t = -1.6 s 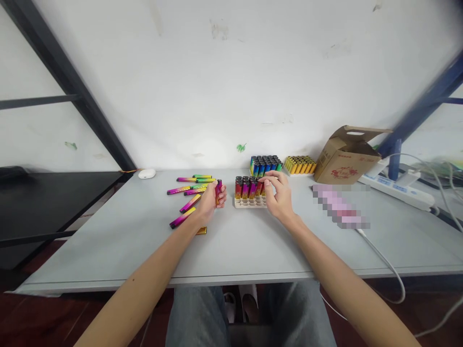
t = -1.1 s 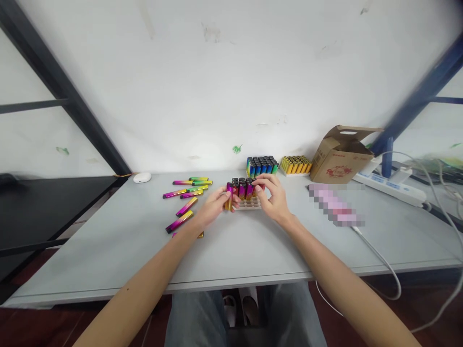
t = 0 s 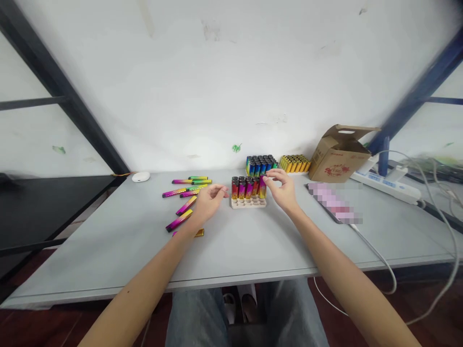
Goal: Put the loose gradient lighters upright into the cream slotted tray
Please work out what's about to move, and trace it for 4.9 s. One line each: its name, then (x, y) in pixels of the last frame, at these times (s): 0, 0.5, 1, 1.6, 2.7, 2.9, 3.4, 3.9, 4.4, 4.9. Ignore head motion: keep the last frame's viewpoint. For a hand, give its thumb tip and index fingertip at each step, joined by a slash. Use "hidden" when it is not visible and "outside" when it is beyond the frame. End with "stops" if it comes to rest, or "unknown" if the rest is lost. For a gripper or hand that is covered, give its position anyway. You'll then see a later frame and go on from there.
green-yellow gradient lighter: (197, 187) (200, 187) (211, 189) (211, 188) (211, 188) (211, 188) (213, 187) (208, 187) stops
left hand: (227, 189)/(228, 192) (206, 194)/(201, 187) (210, 196)/(211, 188) (210, 196)/(208, 189) (209, 196)/(206, 196) (207, 196)/(206, 195) (203, 192)/(204, 187) (215, 184)/(210, 185) (221, 188)/(222, 191) (207, 182)/(212, 184)
right hand: (265, 178)/(265, 178) (258, 185)/(256, 183) (260, 186)/(259, 184) (260, 184)/(259, 184) (260, 186)/(259, 184) (260, 185)/(260, 183) (260, 188)/(260, 182) (260, 184)/(258, 181) (264, 180)/(258, 181) (272, 175)/(262, 179)

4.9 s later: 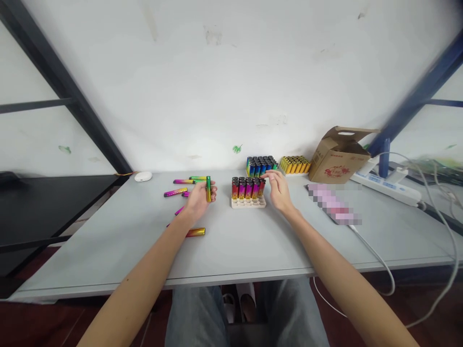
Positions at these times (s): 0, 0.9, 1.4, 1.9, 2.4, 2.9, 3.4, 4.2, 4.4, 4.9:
green-yellow gradient lighter: (208, 189) (214, 192) (211, 192) (216, 195) (216, 196) (213, 188) (234, 200) (263, 185) (263, 186) (262, 190)
left hand: (207, 182)/(212, 184) (215, 182)/(217, 193) (214, 187)/(214, 191) (217, 188)/(219, 193) (216, 187)/(218, 193) (214, 182)/(218, 186) (239, 202)/(239, 197) (234, 192)/(236, 198) (228, 189)/(231, 194) (226, 188)/(230, 195)
right hand: (271, 176)/(262, 179) (269, 177)/(261, 178) (270, 177)/(267, 170) (271, 177)/(266, 172) (272, 178)/(266, 173) (261, 183)/(258, 176) (246, 196)/(242, 192) (264, 178)/(263, 179) (263, 183)/(262, 181) (265, 186)/(264, 184)

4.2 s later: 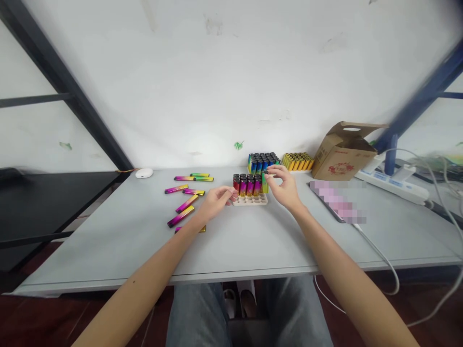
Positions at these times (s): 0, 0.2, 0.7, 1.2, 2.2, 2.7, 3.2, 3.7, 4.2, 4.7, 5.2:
magenta-gold gradient lighter: (194, 191) (194, 191) (194, 191) (194, 191) (207, 189) (219, 192) (218, 193) (220, 192) (217, 189) stops
left hand: (236, 189)/(238, 195) (230, 186)/(233, 192) (228, 185)/(232, 192) (227, 187)/(231, 192) (224, 194)/(223, 187) (223, 196)/(222, 192) (217, 199)/(222, 189) (218, 197)/(223, 194) (225, 186)/(220, 190) (217, 178)/(219, 192) (216, 181)/(218, 190)
right hand: (267, 175)/(266, 176) (265, 180)/(265, 178) (267, 183)/(267, 181) (270, 184)/(268, 182) (263, 188)/(261, 174) (257, 197)/(263, 171) (259, 205)/(259, 183) (258, 200)/(258, 180) (257, 201)/(257, 181) (256, 200)/(258, 185) (255, 200)/(258, 186)

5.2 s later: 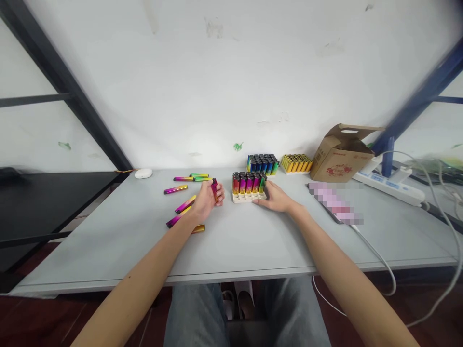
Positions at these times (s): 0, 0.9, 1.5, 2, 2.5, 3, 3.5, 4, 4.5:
magenta-gold gradient lighter: (215, 190) (216, 189) (218, 192) (223, 190) (237, 194) (240, 192) (245, 186) stops
left hand: (215, 182)/(217, 190) (219, 186)/(219, 191) (221, 182)/(219, 191) (227, 184)/(228, 191) (242, 199)/(245, 199) (241, 198)/(243, 194) (228, 191)/(230, 191) (221, 193)/(224, 194) (221, 197)/(218, 193)
right hand: (254, 201)/(257, 187) (254, 201)/(257, 187) (255, 201)/(257, 184) (259, 186)/(268, 166) (249, 190)/(245, 185) (244, 190)/(246, 188) (248, 188)/(247, 186) stops

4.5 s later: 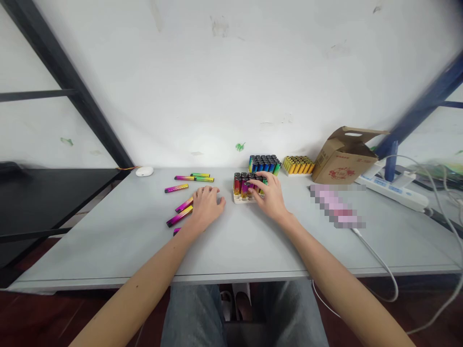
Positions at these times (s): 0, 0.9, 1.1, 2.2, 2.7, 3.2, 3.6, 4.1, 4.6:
magenta-gold gradient lighter: (185, 204) (201, 196) (203, 194) (213, 184) (214, 191) (207, 187) (209, 188) (220, 190) (219, 191)
left hand: (222, 197)/(219, 193) (220, 197)/(229, 192) (217, 197)/(220, 193) (218, 182)/(215, 185) (212, 173)/(214, 194) (207, 176)/(208, 192) (208, 178)/(208, 192) (220, 175)/(225, 187) (220, 185)/(221, 190)

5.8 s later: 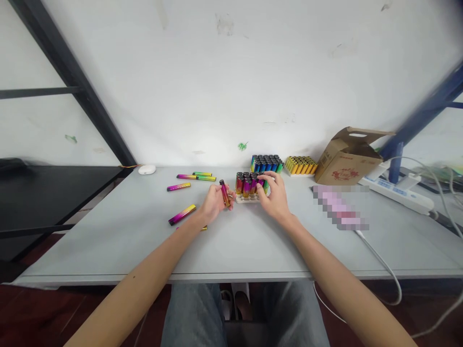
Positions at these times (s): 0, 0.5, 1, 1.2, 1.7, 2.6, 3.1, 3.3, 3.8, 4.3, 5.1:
magenta-gold gradient lighter: (225, 193) (237, 193) (243, 195) (251, 187) (242, 188) stops
green-yellow gradient lighter: (206, 177) (206, 177) (206, 177) (206, 177) (206, 177) (206, 177) (209, 177) (210, 177) (219, 183) stops
magenta-gold gradient lighter: (179, 187) (179, 187) (179, 187) (179, 187) (179, 187) (179, 187) (179, 187) (179, 187) (179, 187) (178, 187) (212, 187)
left hand: (225, 185)/(228, 189) (243, 196)/(244, 193) (247, 203)/(246, 194) (237, 189)/(236, 186) (226, 186)/(228, 187) (227, 192)/(228, 190) (222, 187)/(222, 180) (219, 186)/(216, 178) (224, 188)/(221, 179) (206, 186)/(196, 182) (215, 174)/(213, 175)
right hand: (259, 185)/(257, 179) (254, 190)/(251, 183) (247, 196)/(246, 193) (253, 189)/(250, 184) (248, 190)/(245, 186) (248, 188)/(245, 180) (255, 189)/(250, 176) (253, 193)/(255, 173) (257, 190)/(255, 174) (257, 189)/(256, 173) (258, 187)/(260, 170)

